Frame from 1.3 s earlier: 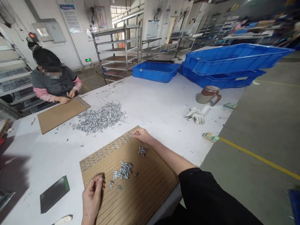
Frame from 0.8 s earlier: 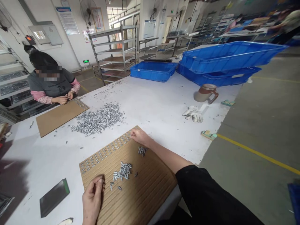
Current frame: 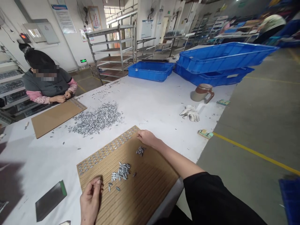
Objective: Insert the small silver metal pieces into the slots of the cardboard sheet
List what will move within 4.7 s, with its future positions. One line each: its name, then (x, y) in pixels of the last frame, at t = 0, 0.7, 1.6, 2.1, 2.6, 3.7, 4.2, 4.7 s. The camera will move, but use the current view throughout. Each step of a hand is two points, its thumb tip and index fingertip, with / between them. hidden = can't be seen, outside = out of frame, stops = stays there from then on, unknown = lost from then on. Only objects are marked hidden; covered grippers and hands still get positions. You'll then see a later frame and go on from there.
right hand: (140, 137)/(138, 138) (136, 135)/(132, 136) (130, 141)/(129, 140) (136, 136)/(135, 138) (135, 134)/(134, 137) (142, 142)/(139, 144) (140, 136)/(138, 138) (137, 133)/(135, 133)

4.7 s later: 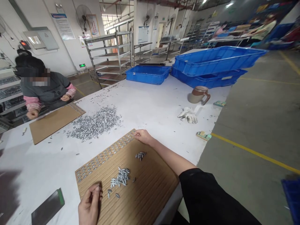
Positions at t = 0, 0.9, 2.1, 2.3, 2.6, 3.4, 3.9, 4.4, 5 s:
left hand: (100, 189)/(100, 186) (100, 189)/(100, 186) (100, 189)/(100, 186) (100, 189)/(100, 186) (100, 189)/(100, 186) (100, 195)/(102, 191) (107, 197)/(111, 194) (105, 199)/(109, 202) (83, 211)/(88, 212)
right hand: (136, 137)/(134, 137) (133, 139)/(131, 140) (139, 135)/(137, 135) (138, 135)/(137, 135) (139, 135)/(137, 135) (127, 177)/(127, 179) (113, 181)/(110, 177) (106, 178)/(107, 179) (87, 189)/(87, 189)

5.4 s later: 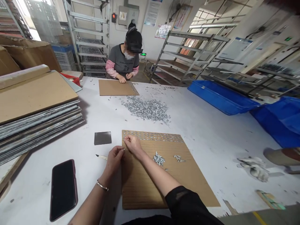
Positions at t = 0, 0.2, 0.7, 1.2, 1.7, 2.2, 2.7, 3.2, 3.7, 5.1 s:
right hand: (126, 140)/(125, 141) (126, 140)/(125, 140) (128, 150)/(129, 152) unknown

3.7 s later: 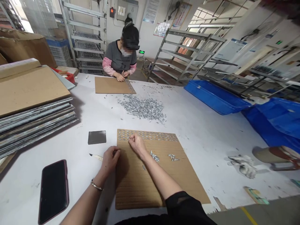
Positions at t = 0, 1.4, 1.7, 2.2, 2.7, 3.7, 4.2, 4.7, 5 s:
small silver metal piece: hidden hidden hidden (123, 150) (119, 149) (113, 145) (111, 145) (107, 142) (113, 146)
left hand: (119, 151)/(120, 151) (120, 150)/(120, 150) (120, 150)/(120, 150) (123, 150)/(122, 155) (120, 148)/(119, 152) (113, 145)/(112, 147) (111, 146)/(110, 147) (104, 143)/(105, 143) (113, 147)/(113, 148)
right hand: (131, 140)/(130, 140) (135, 139)/(133, 140) (135, 140)/(133, 140) (126, 151)/(124, 154) (120, 150)/(121, 149) (114, 146)/(114, 144) (110, 145)/(113, 145) (109, 146)/(107, 145) (114, 147)/(116, 148)

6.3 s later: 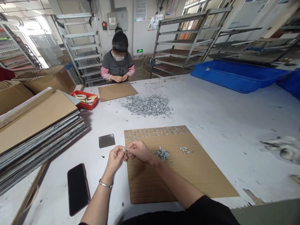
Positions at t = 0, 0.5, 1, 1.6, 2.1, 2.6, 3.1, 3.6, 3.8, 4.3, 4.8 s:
dark rectangular scraper with green edge: (107, 141) (107, 141) (107, 141) (107, 141) (108, 137) (116, 138) (115, 134) (106, 139) (106, 147) (99, 154) (104, 155)
small silver metal piece: (127, 151) (128, 150) (128, 149) (113, 145) (99, 144) (109, 149) (107, 147) (103, 146) (103, 145) (124, 145) hidden
left hand: (126, 149)/(126, 151) (127, 149)/(128, 152) (128, 149)/(128, 151) (112, 143)/(112, 145) (98, 144)/(100, 146) (107, 148)/(109, 150) (104, 148)/(106, 150) (102, 146)/(105, 148) (102, 145)/(104, 147) (121, 146)/(120, 145) (104, 160)/(104, 158)
right hand: (127, 151)/(129, 151) (129, 151)/(130, 152) (129, 151)/(131, 152) (126, 141)/(125, 140) (108, 142)/(105, 132) (115, 145)/(108, 135) (115, 146)/(107, 136) (107, 142)/(104, 134) (107, 139)/(106, 138) (127, 143)/(130, 142) (137, 160)/(137, 162)

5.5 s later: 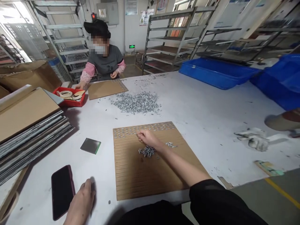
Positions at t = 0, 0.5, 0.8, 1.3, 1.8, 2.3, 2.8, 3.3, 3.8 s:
left hand: (90, 190)/(92, 185) (83, 156)/(81, 154) (115, 151)/(116, 149) (124, 151)/(125, 152) stops
right hand: (137, 136)/(135, 137) (129, 136)/(129, 138) (130, 136)/(129, 136) (142, 149)/(141, 150) (135, 139)/(135, 141) (133, 135)/(135, 138) (132, 135)/(132, 137) (141, 150)/(141, 151) (141, 141)/(138, 142)

